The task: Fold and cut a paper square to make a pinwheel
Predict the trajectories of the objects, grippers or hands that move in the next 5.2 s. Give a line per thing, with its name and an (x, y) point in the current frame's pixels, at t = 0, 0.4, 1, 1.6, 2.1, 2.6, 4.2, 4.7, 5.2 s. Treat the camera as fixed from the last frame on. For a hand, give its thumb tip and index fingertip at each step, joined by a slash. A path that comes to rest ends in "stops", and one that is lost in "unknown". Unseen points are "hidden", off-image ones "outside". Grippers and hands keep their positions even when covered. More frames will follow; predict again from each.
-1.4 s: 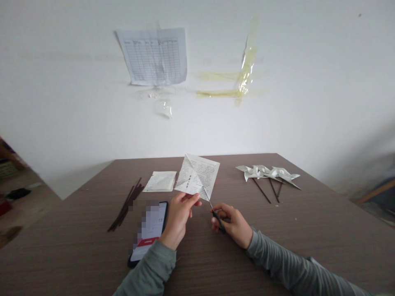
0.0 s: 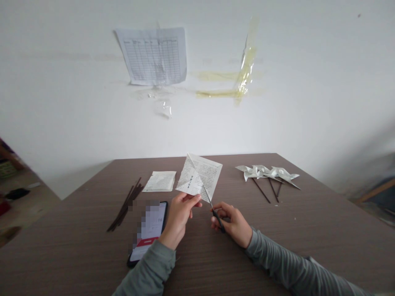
printed paper square: (199, 177) (199, 177) (199, 177) (201, 178) (200, 178) (202, 178) (203, 178) (201, 184) (204, 198)
black-handled scissors: (212, 208) (212, 208) (212, 208) (213, 208) (213, 208) (213, 207) (213, 207) (214, 209) (223, 206)
right hand: (202, 219)/(210, 215) (203, 219)/(210, 215) (203, 218)/(210, 214) (203, 218)/(209, 214) (202, 217)/(210, 214) (202, 216)/(210, 213) (202, 217)/(210, 214) (204, 220)/(213, 217) (212, 208)/(218, 206)

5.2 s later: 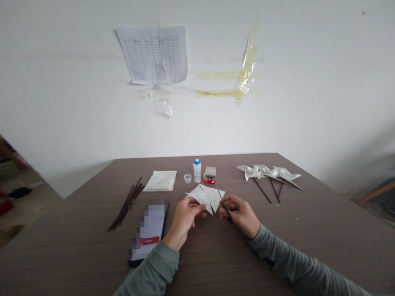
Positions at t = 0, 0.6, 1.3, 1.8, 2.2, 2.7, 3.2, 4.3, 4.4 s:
printed paper square: (206, 198) (206, 201) (213, 205) stops
black-handled scissors: (225, 206) (227, 206) (220, 200) (217, 203) (217, 204) (207, 204) (207, 204) (181, 190) (180, 189)
left hand: (206, 205)/(201, 205) (201, 209)/(198, 212) (205, 217)/(212, 215) (205, 218)/(213, 217) (206, 217)/(212, 216) (205, 219)/(209, 215) (203, 217)/(208, 218) (176, 199)/(178, 202) (176, 198)/(177, 200)
right hand: (214, 208)/(219, 206) (219, 205)/(220, 198) (222, 205)/(220, 200) (222, 206)/(218, 210) (233, 206)/(224, 208) (221, 208)/(213, 211) (216, 209)/(210, 208) (218, 211)/(212, 202) (218, 211)/(211, 202)

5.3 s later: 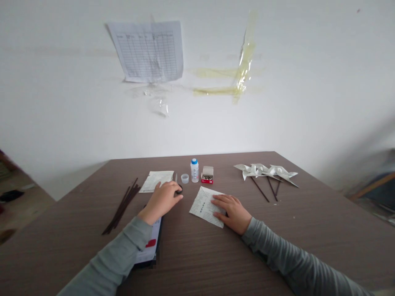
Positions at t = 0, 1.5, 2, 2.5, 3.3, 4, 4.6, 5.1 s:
glue bottle with blue tip: (194, 171) (194, 171) (194, 171) (194, 171) (193, 170) (217, 187) (214, 188) (208, 193)
left hand: (178, 196)/(182, 195) (194, 218)/(200, 208) (193, 220)/(200, 209) (187, 215)/(194, 202) (183, 216)/(191, 207) (185, 218)/(191, 209) (192, 218)/(196, 209) (194, 219)/(199, 206)
right hand: (214, 214)/(207, 204) (217, 215)/(208, 210) (217, 203)/(211, 200) (206, 178)/(194, 173) (201, 178)/(186, 174) (216, 190)/(208, 181) (206, 194)/(214, 196) (202, 200)/(212, 200)

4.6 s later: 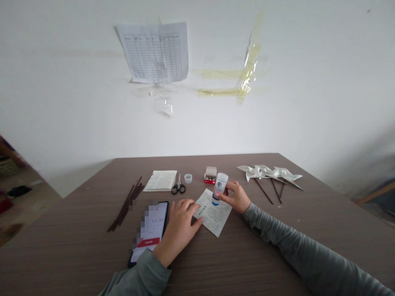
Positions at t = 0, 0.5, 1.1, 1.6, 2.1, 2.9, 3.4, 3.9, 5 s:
printed paper square: (212, 210) (212, 210) (212, 211) (212, 211) (212, 211) (210, 213) (209, 212) (208, 213) (203, 213)
glue bottle with blue tip: (219, 188) (213, 193) (215, 193) (215, 194) (221, 186) (222, 182) (225, 181) (225, 182) (206, 167)
left hand: (197, 217)/(201, 209) (200, 218)/(204, 206) (199, 219)/(204, 206) (199, 219)/(204, 206) (199, 219)/(204, 206) (191, 215)/(200, 207) (191, 213)/(199, 205) (196, 218)/(199, 207) (190, 218)/(193, 206)
right hand: (211, 194)/(219, 196) (207, 200)/(217, 200) (208, 201)/(217, 200) (208, 201)/(216, 200) (211, 194)/(214, 189) (221, 183)/(217, 181) (225, 187)/(226, 190) (222, 187)/(232, 181) (200, 172)/(204, 166)

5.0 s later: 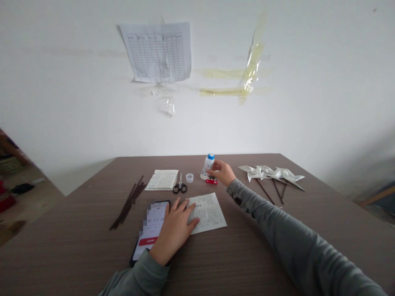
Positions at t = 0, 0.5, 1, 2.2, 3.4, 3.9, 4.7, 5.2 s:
glue bottle with blue tip: (208, 167) (200, 170) stops
left hand: (192, 218)/(195, 205) (192, 218)/(195, 205) (191, 218)/(195, 206) (198, 217)/(200, 207) (197, 217)/(199, 211) (197, 218)/(206, 207) (200, 216)/(211, 210) (201, 216)/(211, 207)
right hand: (202, 172)/(206, 166) (200, 175)/(198, 169) (200, 176)/(198, 168) (211, 228)/(209, 220) (214, 212)/(214, 218) (216, 210)/(212, 212) stops

